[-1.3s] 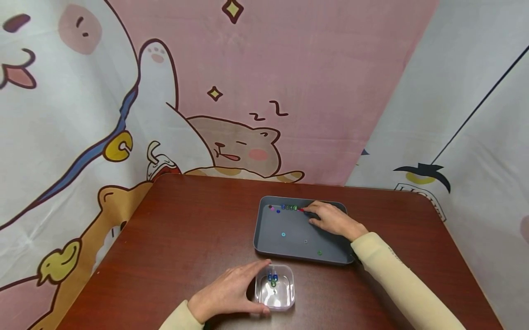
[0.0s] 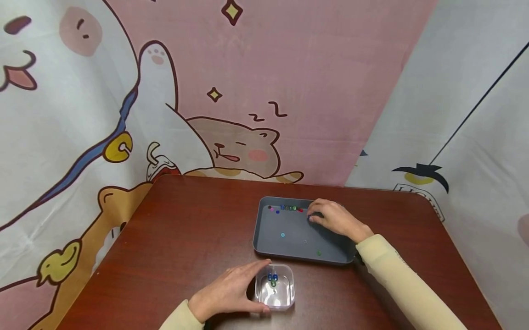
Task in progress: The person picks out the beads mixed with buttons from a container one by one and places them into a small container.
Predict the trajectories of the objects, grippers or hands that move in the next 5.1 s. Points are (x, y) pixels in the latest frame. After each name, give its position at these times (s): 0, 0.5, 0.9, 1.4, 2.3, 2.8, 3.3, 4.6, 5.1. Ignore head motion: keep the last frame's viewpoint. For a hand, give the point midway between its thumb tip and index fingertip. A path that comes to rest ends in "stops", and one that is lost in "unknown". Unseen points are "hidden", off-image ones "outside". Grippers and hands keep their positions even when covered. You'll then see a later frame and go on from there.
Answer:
blue glass bead: (309, 216) (315, 214) (319, 218) (318, 226) (299, 253) (291, 269) (284, 285) (283, 277) (283, 277)
right hand: (315, 219) (320, 216) (324, 221) (324, 230) (305, 257) (295, 273) (289, 288) (305, 233) (302, 219)

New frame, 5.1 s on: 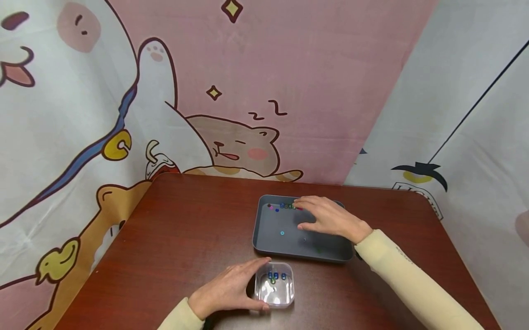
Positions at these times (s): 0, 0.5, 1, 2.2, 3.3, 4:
green glass bead: (293, 207) (293, 207) (293, 207) (296, 212) (300, 210) (307, 207)
right hand: (302, 217) (299, 212) (298, 211) (301, 216) (305, 211) (313, 209)

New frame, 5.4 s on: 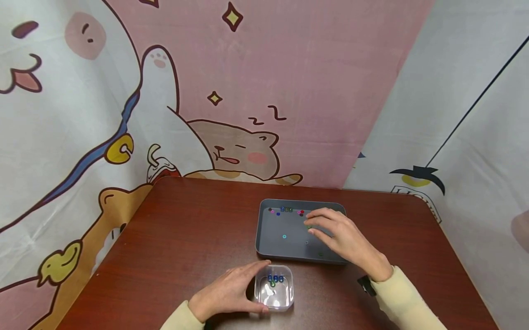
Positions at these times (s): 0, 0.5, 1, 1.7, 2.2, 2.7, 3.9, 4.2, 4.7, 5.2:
green glass bead: (307, 228) (301, 243) (293, 259) (284, 279) (282, 286) (281, 291) (278, 284) stops
right hand: (313, 230) (306, 245) (299, 262) (288, 282) (287, 291) (286, 293) (307, 221) (301, 215) (297, 212) (296, 211)

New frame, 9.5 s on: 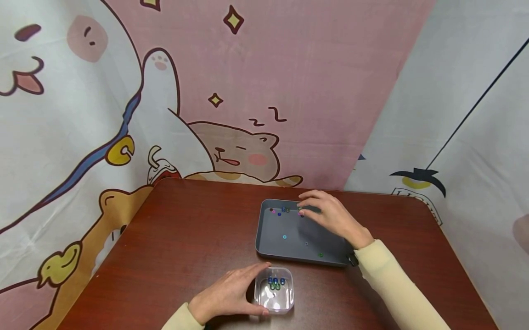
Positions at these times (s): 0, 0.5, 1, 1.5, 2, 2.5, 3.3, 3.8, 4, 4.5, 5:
green glass bead: (299, 209) (300, 215) (299, 225) (297, 238) (293, 252) (289, 267) (285, 285) (284, 286) (283, 291) stops
right hand: (305, 212) (306, 218) (305, 229) (303, 242) (299, 256) (294, 272) (290, 288) (290, 290) (290, 290) (299, 268) (306, 237)

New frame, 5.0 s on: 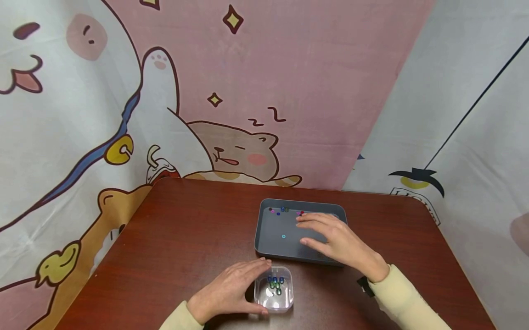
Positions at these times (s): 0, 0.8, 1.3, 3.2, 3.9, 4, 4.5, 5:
right hand: (305, 236) (296, 214) (292, 212) (292, 215) (290, 218) (290, 218) (292, 220) (293, 222)

